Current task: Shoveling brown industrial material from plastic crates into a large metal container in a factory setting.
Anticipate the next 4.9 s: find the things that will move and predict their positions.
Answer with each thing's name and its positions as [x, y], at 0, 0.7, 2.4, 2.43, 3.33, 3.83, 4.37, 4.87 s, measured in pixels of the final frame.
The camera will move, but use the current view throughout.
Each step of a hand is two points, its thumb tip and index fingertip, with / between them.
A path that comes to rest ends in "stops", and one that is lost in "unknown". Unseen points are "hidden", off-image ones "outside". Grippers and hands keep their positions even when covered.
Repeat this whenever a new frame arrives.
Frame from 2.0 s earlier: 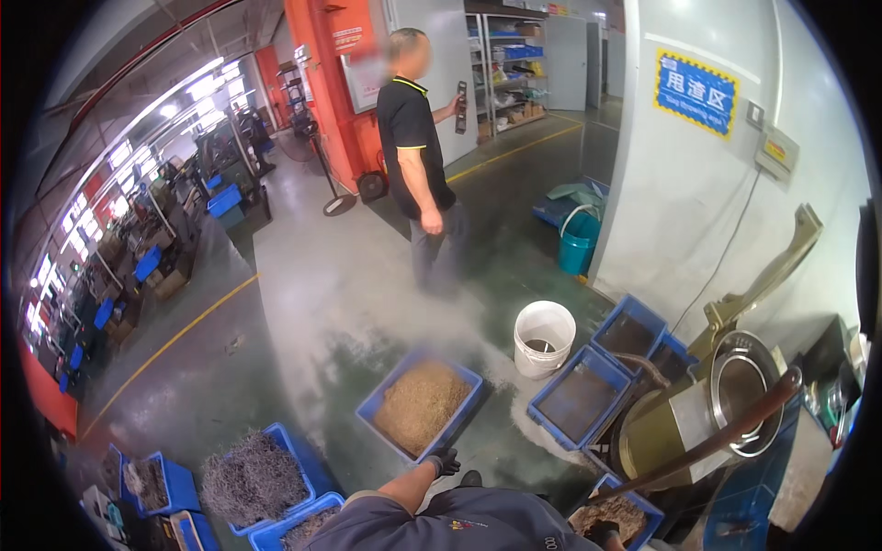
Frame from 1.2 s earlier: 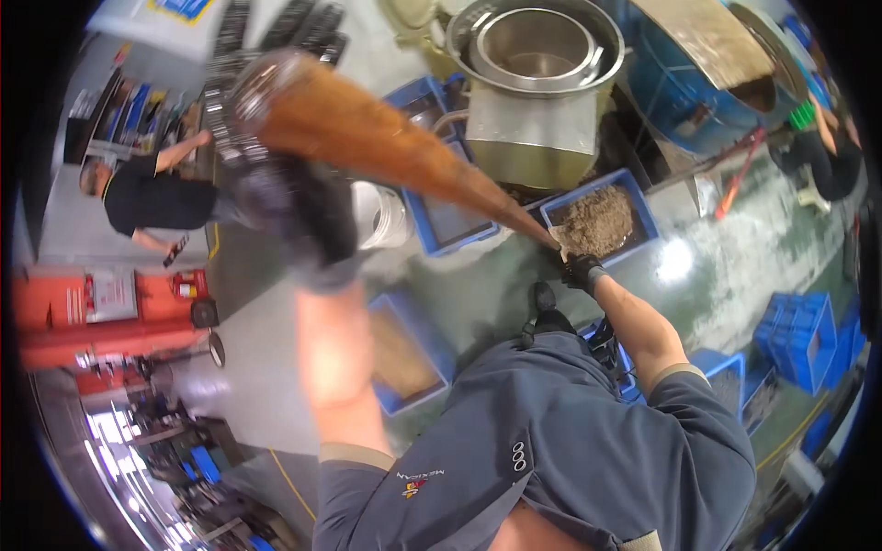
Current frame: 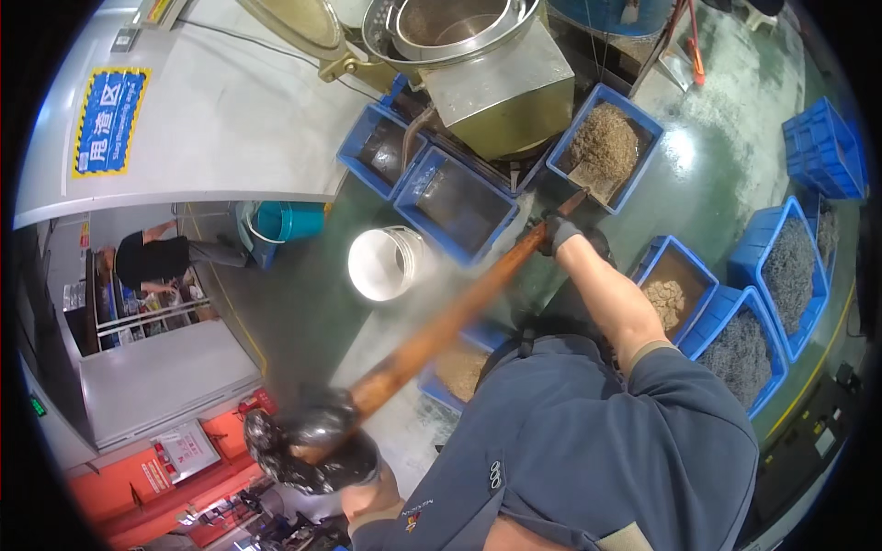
long wooden-handled shovel: [485, 287] [492, 304] [483, 322] [484, 326] [472, 346] [478, 333] [474, 325] [470, 334]
left hand: [275, 452]/[250, 407] [343, 451]/[328, 413] [441, 507]/[435, 503] [441, 506]/[435, 502] [430, 544]/[427, 536] [419, 540]/[420, 532] [407, 524]/[417, 520] [404, 542]/[408, 529]
right hand: [542, 215]/[533, 216] [546, 221]/[541, 226] [487, 237]/[483, 237] [488, 241]/[483, 241] [469, 288]/[473, 295] [479, 273]/[479, 276] [473, 251]/[472, 254] [476, 265]/[477, 267]

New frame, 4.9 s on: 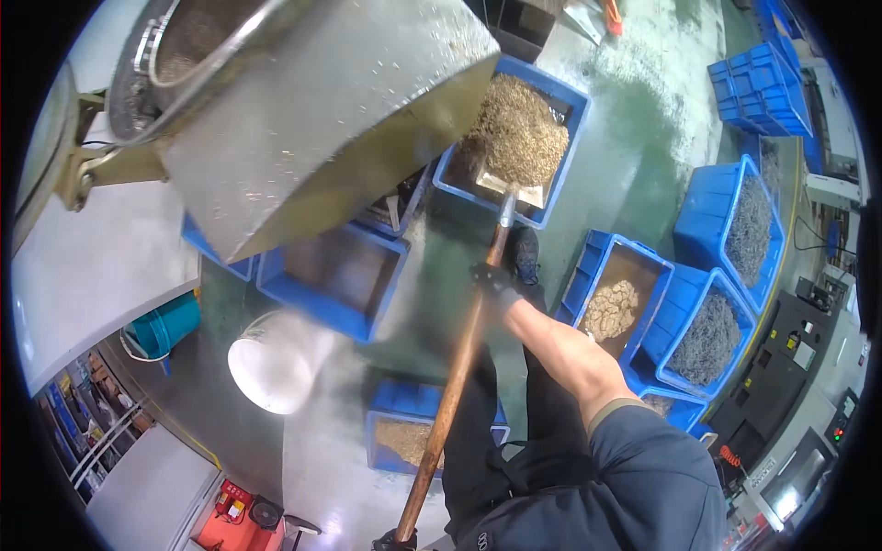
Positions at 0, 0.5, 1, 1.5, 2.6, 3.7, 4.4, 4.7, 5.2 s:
long wooden-handled shovel: [470, 335] [493, 373] [487, 402] [488, 397] [480, 318] [467, 311] [415, 137] [472, 120] [458, 106]
left hand: [406, 544]/[410, 531] [361, 550]/[367, 541] [303, 539]/[306, 519] [288, 544]/[308, 522] [388, 508]/[385, 500] [351, 421]/[349, 408] [305, 55]/[331, 37] outside unknown
right hand: [475, 266]/[476, 268] [527, 299]/[529, 304] [550, 316]/[552, 322] [552, 302]/[554, 308] [497, 216]/[497, 221] [519, 236]/[520, 240] [422, 168]/[429, 151] [443, 138]/[454, 140] [431, 120]/[432, 125]

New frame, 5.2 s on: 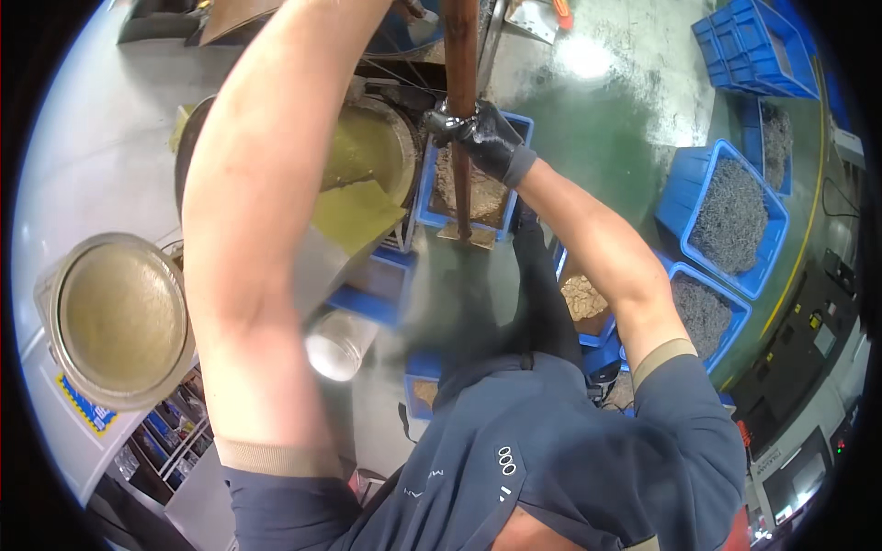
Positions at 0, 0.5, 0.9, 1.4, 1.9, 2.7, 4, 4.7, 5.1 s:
long wooden-handled shovel: [462, 107] [485, 94] [502, 143] [397, 287] [376, 291] [445, 280] [440, 317] [472, 309] [471, 319]
left hand: outside outside outside [423, 265]/[441, 250] [147, 461]/[99, 350] [114, 330]/[69, 323] [365, 433]/[353, 410] [370, 460]/[367, 452] [367, 465]/[364, 456]
right hand: [434, 121]/[435, 126] [452, 108]/[465, 98] [467, 157]/[476, 148] [444, 276]/[435, 242] [379, 289]/[369, 271] [452, 263]/[449, 247] [486, 295]/[489, 298] [486, 258]/[482, 261] [485, 270]/[484, 274]

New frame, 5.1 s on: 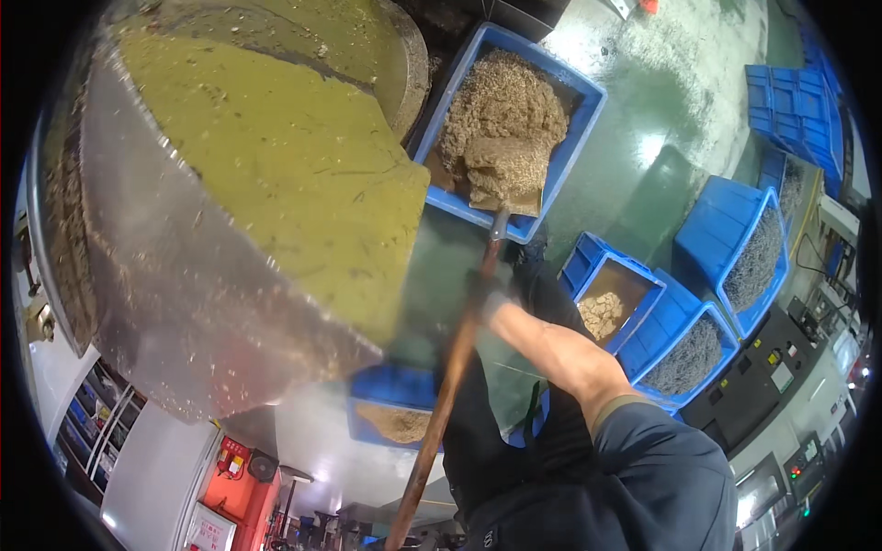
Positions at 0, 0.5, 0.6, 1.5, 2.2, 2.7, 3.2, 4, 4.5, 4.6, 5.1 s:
long wooden-handled shovel: [462, 347] [458, 343] [475, 327] [456, 354] [459, 326] [459, 345] [437, 463] outside outside outside outside
left hand: [398, 532]/[390, 524] [405, 543]/[393, 534] [417, 530]/[404, 519] [413, 517]/[399, 507] [419, 499]/[409, 486] [423, 519]/[407, 505] outside outside outside outside outside
right hand: [466, 269]/[466, 275] [455, 260]/[458, 263] [480, 254]/[484, 255] [462, 290]/[463, 294] [463, 267]/[462, 269] [465, 275]/[463, 273] [466, 318]/[471, 324] [444, 353]/[448, 373] [446, 381]/[445, 404] [446, 379]/[451, 411] [263, 433]/[277, 482]

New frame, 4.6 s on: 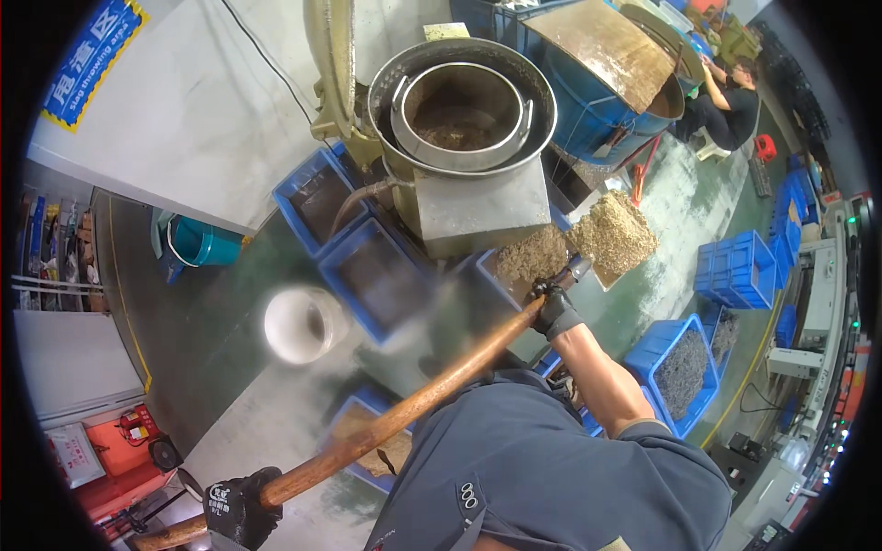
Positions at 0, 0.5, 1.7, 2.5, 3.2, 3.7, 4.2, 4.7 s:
long wooden-handled shovel: [460, 373] [454, 361] [430, 301] [424, 334] [451, 367] [545, 243] [636, 211] [613, 224]
left hand: [276, 500]/[274, 482] [289, 527]/[283, 507] [407, 516]/[395, 506] [396, 502]/[383, 496] [332, 441]/[333, 421] [568, 190]/[566, 184] [686, 173]/[683, 171] [668, 208]/[665, 204]
right hand: [541, 278]/[542, 286] [537, 229]/[540, 235] [412, 196]/[418, 203] [428, 217]/[422, 222] [518, 307]/[513, 304] [531, 278]/[538, 261] [597, 213]/[595, 214] [571, 232]/[569, 235]

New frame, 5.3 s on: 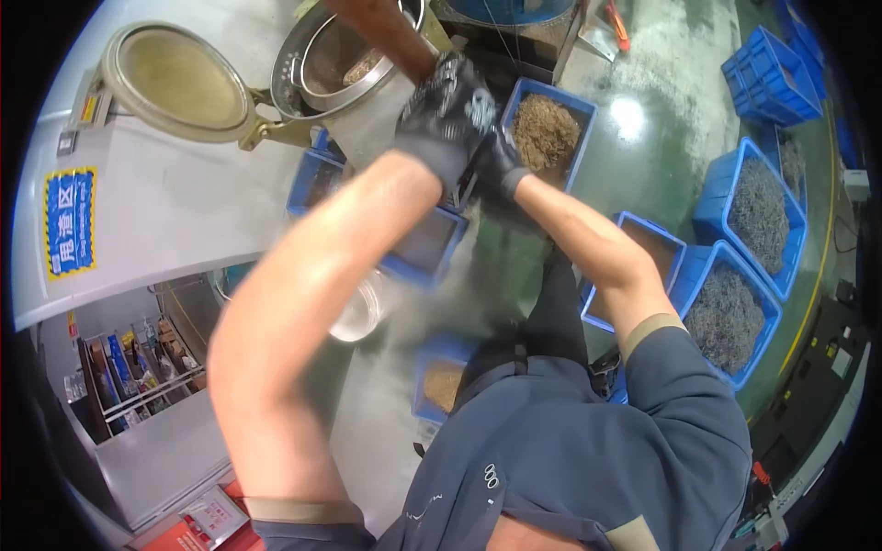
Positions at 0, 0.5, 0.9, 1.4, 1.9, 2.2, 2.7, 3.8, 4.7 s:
long wooden-handled shovel: [448, 96] [483, 50] [449, 103] [423, 103] [371, 150] [382, 215] [421, 298] [499, 239] [512, 253]
right hand: [468, 144]/[474, 122] [430, 8]/[435, 18] [413, 122]/[428, 109] [407, 114]/[414, 106] [378, 149]/[378, 134] [393, 221]/[381, 203] [420, 328]/[404, 323] [517, 213]/[518, 229] [517, 208]/[513, 212]

